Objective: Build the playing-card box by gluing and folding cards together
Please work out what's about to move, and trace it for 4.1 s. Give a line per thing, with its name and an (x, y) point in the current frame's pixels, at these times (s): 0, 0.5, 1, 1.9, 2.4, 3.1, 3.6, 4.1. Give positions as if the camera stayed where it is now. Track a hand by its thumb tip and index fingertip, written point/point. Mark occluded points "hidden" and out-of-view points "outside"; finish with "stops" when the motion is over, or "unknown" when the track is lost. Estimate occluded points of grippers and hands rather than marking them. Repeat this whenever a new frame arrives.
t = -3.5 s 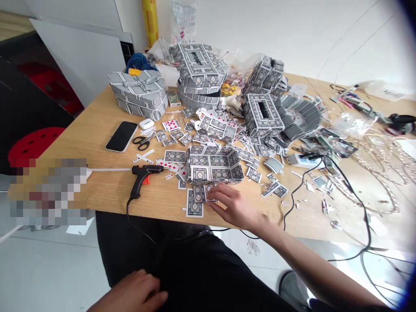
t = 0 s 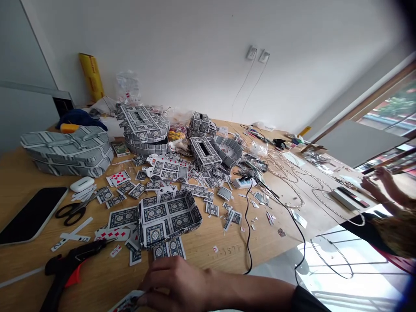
playing card with black patterned back: (130, 302) (129, 301) outside (117, 277) (130, 289) (125, 272) (124, 269) (125, 267)
right hand: outside/(136, 300) outside/(138, 298) (131, 283)/(119, 296) (129, 246)/(105, 260) (135, 271)/(118, 253) (133, 298)/(119, 235) (132, 273)/(127, 255) (132, 267)/(129, 258)

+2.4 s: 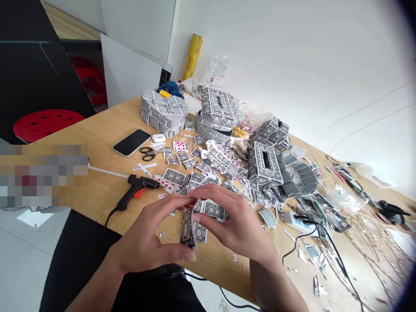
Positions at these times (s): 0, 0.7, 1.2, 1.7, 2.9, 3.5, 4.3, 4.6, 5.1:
playing card with black patterned back: (188, 227) (184, 214) (182, 211) (184, 210) (180, 215) (179, 213) (181, 208) (181, 205) (183, 200)
left hand: (197, 260)/(196, 201) (188, 229)/(186, 195) (187, 223)/(187, 201) (180, 211)/(185, 208) (175, 204)/(176, 203) (175, 201)/(177, 203) (179, 200)/(175, 208) (179, 199)/(173, 208) (178, 200)/(176, 201)
right hand: (192, 218)/(188, 197) (185, 235)/(189, 185) (188, 218)/(188, 203) (190, 214)/(190, 207) (190, 213)/(186, 210) (192, 211)/(188, 210) (187, 206)/(188, 199) (185, 208)/(187, 198) (190, 200)/(189, 195)

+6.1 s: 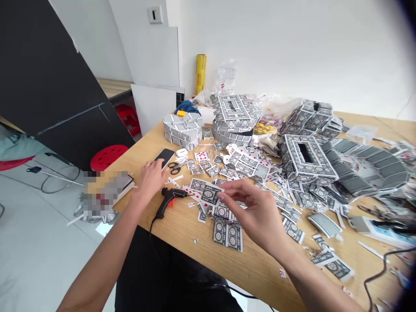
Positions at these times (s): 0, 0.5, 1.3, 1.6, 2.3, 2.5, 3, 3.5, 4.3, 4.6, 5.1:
playing card with black patterned back: (211, 194) (213, 193) (211, 198) (211, 198) (207, 203) stops
left hand: (168, 169)/(166, 165) (153, 172)/(156, 161) (155, 173)/(160, 160) (160, 172)/(165, 164) (181, 190)/(183, 187) (160, 174)/(161, 163) (160, 171)/(160, 159) (157, 171)/(158, 161) (161, 171)/(160, 161) (158, 171)/(156, 160) (161, 171)/(159, 160)
right hand: (220, 195)/(220, 191) (223, 194)/(222, 191) (220, 197)/(218, 194) (220, 198)/(218, 194) (215, 202)/(215, 199) stops

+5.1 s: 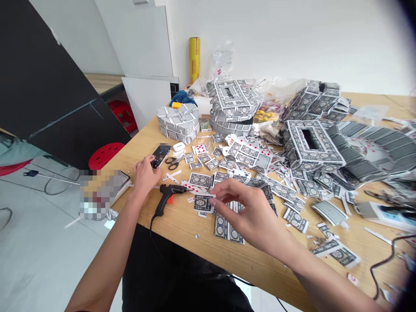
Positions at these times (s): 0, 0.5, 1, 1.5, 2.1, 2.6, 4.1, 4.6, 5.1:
playing card with black patterned back: (203, 202) (203, 202) (203, 202) (202, 202) (202, 203) (202, 202) (206, 198) (208, 195) (209, 199)
left hand: (158, 167)/(155, 156) (158, 167)/(153, 156) (158, 168)/(154, 158) (160, 169)/(158, 158) (160, 168)/(154, 156) (160, 167)/(157, 158) (160, 171)/(158, 157) (185, 184)/(185, 173) (216, 209)/(209, 188)
right hand: (213, 200)/(212, 197) (213, 199)/(211, 197) (213, 200)/(212, 198) (213, 199)/(210, 196) (213, 200)/(210, 197) (212, 199)/(210, 196) (215, 195)/(212, 193) (217, 193)/(210, 185) (214, 197)/(206, 187)

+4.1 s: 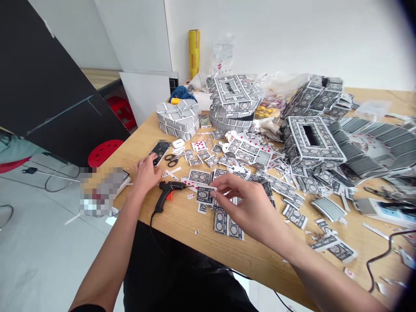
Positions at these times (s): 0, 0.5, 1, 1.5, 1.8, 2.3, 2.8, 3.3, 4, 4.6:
playing card with black patterned back: (205, 194) (207, 192) (208, 195) (207, 195) (206, 198) (207, 198) (233, 199) (246, 203) (251, 210) (248, 211)
left hand: (159, 168)/(157, 154) (184, 181)/(184, 170) (215, 206)/(208, 185) (210, 206)/(209, 188) (195, 195)/(207, 194) (196, 193)/(207, 196) (227, 203)/(227, 187) (241, 205)/(245, 203) (243, 212)/(251, 210) (235, 210)/(249, 208)
right hand: (214, 192)/(211, 190) (216, 190)/(209, 181) (213, 194)/(205, 183) (204, 199)/(201, 185) (209, 193)/(202, 184) (217, 194)/(212, 194) (243, 193)/(238, 196) (260, 205)/(250, 203) (255, 215)/(250, 209) (262, 215)/(252, 212)

